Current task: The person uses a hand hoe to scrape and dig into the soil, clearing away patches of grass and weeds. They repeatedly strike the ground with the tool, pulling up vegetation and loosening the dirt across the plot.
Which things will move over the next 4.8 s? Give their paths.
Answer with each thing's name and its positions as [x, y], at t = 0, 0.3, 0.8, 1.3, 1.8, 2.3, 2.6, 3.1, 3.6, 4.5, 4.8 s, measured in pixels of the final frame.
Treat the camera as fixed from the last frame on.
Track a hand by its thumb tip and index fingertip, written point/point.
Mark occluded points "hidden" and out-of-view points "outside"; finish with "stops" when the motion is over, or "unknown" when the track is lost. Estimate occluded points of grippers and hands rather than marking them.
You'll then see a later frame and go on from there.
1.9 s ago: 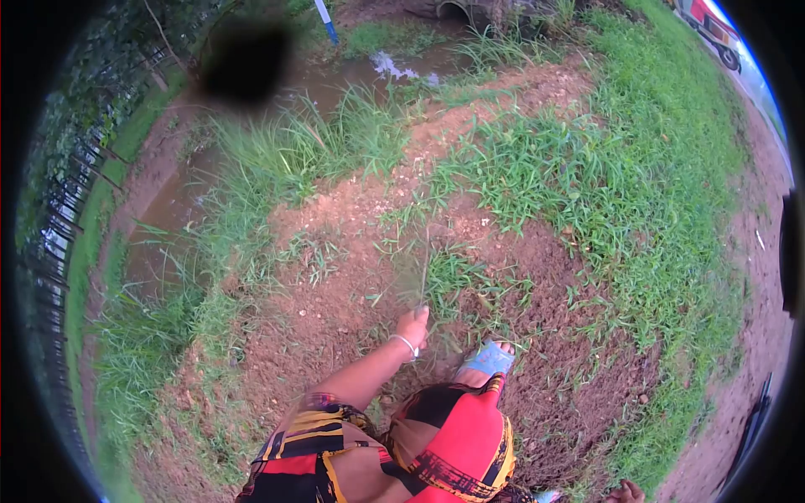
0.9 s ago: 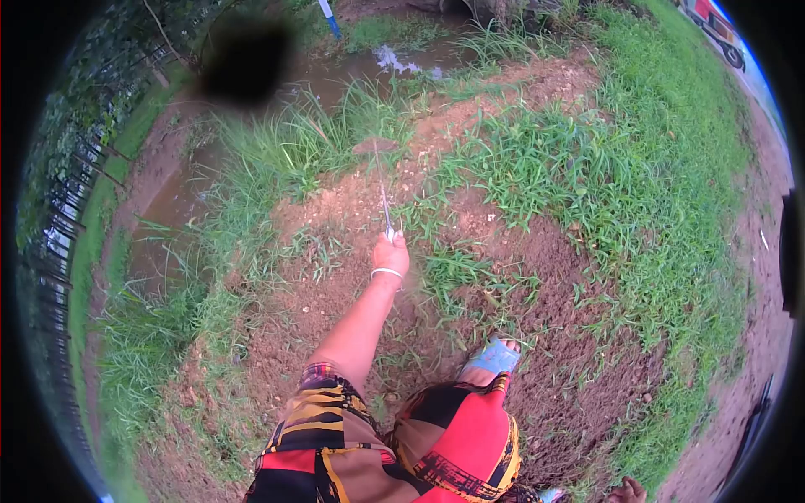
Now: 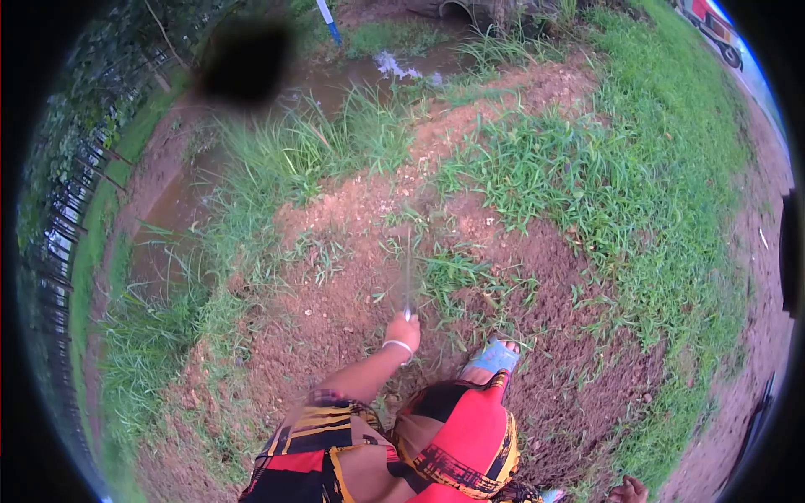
metal hand hoe: [409, 268] [390, 241] [411, 281] [452, 302] [438, 250] [469, 225] [463, 275] [444, 274] [400, 239] [409, 252] [399, 371]
left hand: [415, 316]/[405, 319] [398, 293]/[390, 297] [412, 334]/[403, 337] [441, 351]/[431, 351] [444, 299]/[441, 307] [461, 272]/[456, 284] [451, 319]/[447, 329] [440, 314]/[440, 329] [399, 288]/[395, 298] [403, 319]/[398, 322] [369, 410]/[363, 407]
right hand: [628, 485]/[626, 476] [626, 483]/[625, 476] [625, 482]/[624, 475] [625, 485]/[624, 476] [624, 489]/[624, 478] [623, 483]/[621, 477] [621, 486]/[621, 478] [619, 487]/[619, 481] [620, 486]/[620, 478] outside/[613, 502] outside

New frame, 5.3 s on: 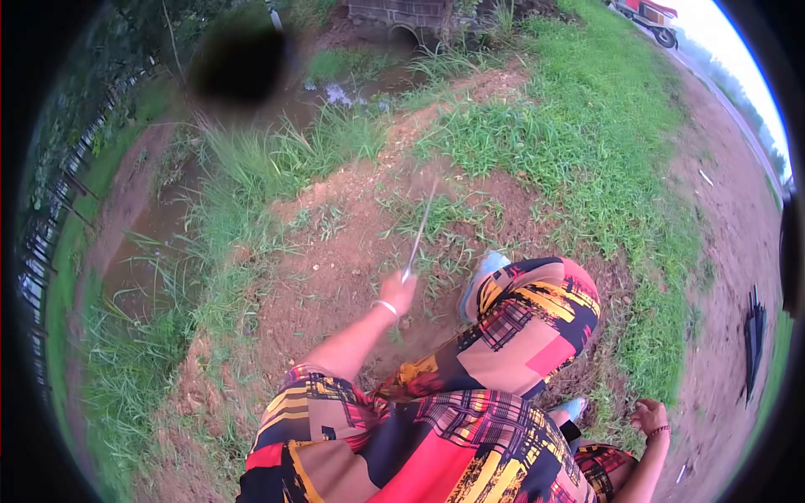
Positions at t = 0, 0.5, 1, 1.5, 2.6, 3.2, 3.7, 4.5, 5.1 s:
metal hand hoe: [423, 226] [471, 196] [440, 263] [431, 278] [413, 237] [483, 247] [431, 261] [494, 266] [484, 272]
left hand: [414, 277]/[407, 281] [458, 247]/[451, 252] [412, 299]/[402, 299] [416, 312]/[409, 319] [408, 274]/[399, 279] [468, 284]/[464, 292] [434, 302]/[428, 308] [475, 302]/[467, 305] [467, 306]/[459, 303]
right hand: [640, 406]/[637, 404] [643, 405]/[641, 402] [667, 369]/[664, 367] [644, 372]/[641, 368] [649, 358]/[646, 355] [650, 354]/[648, 352] [652, 360]/[649, 358] [656, 371]/[652, 368] [655, 368]/[652, 367]

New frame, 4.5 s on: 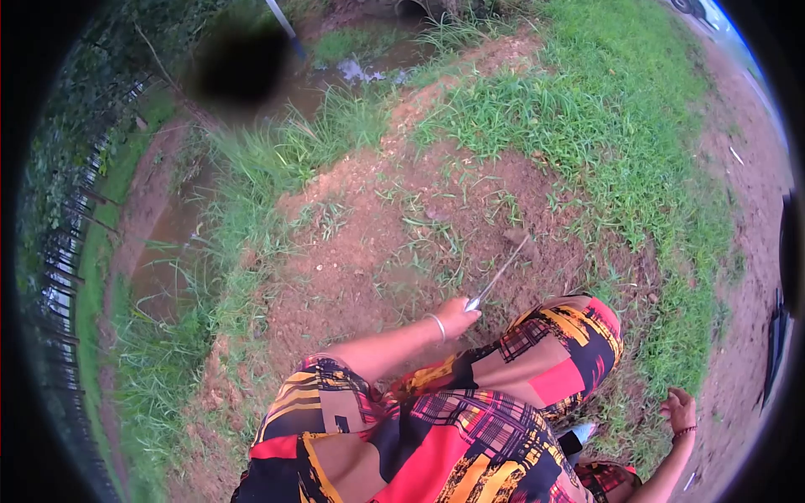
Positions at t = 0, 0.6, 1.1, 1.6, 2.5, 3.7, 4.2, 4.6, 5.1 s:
metal hand hoe: [501, 272] [492, 275] [482, 255] [435, 193] [529, 288] [530, 220] [535, 176] [550, 268] [545, 253]
left hand: [478, 313]/[470, 315] [471, 314]/[464, 310] [474, 300]/[466, 300] [450, 238]/[448, 245] [499, 322]/[491, 320] [517, 265]/[509, 260] [541, 220]/[533, 225] [527, 303]/[515, 299] [518, 283]/[506, 281]

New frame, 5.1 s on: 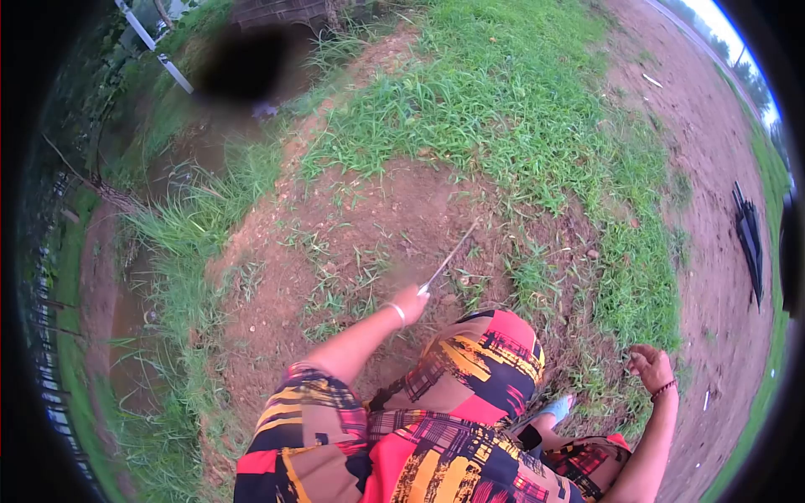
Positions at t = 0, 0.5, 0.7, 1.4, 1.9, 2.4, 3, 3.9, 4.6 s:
metal hand hoe: [450, 257] [530, 294] [479, 289] [448, 300] [385, 327] [314, 326] [293, 321] [269, 270] [260, 234]
left hand: [430, 296]/[419, 297] [488, 311]/[481, 307] [451, 310]/[444, 304] [419, 329]/[410, 327] [359, 369]/[353, 367] [300, 367]/[295, 367] [284, 363]/[279, 364] [290, 298]/[296, 308] [278, 263]/[280, 271]
right hand: [637, 357]/[634, 351] [637, 361]/[634, 354] [637, 362]/[632, 355] [631, 357]/[628, 351] [626, 345]/[624, 342] [621, 337]/[619, 332] [622, 336]/[621, 334] [624, 343]/[623, 340] [635, 377]/[637, 371]

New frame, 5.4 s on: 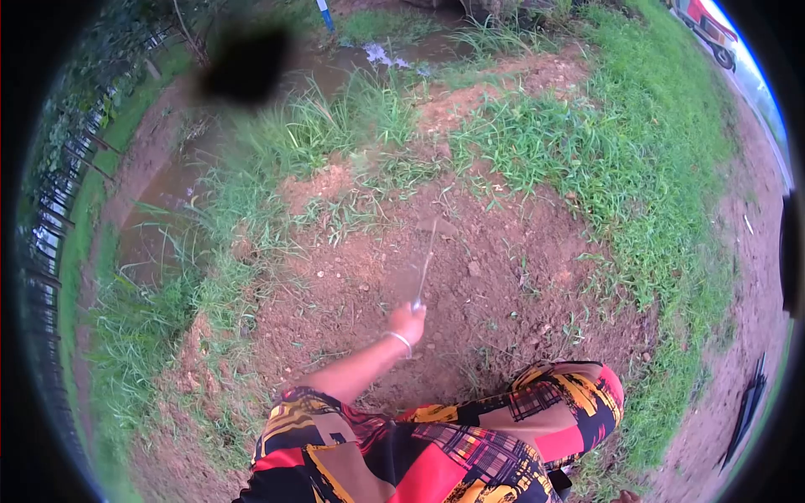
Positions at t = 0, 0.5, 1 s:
metal hand hoe: [428, 260] [397, 154] hidden
left hand: [423, 299]/[417, 304] [414, 187]/[411, 195] unknown

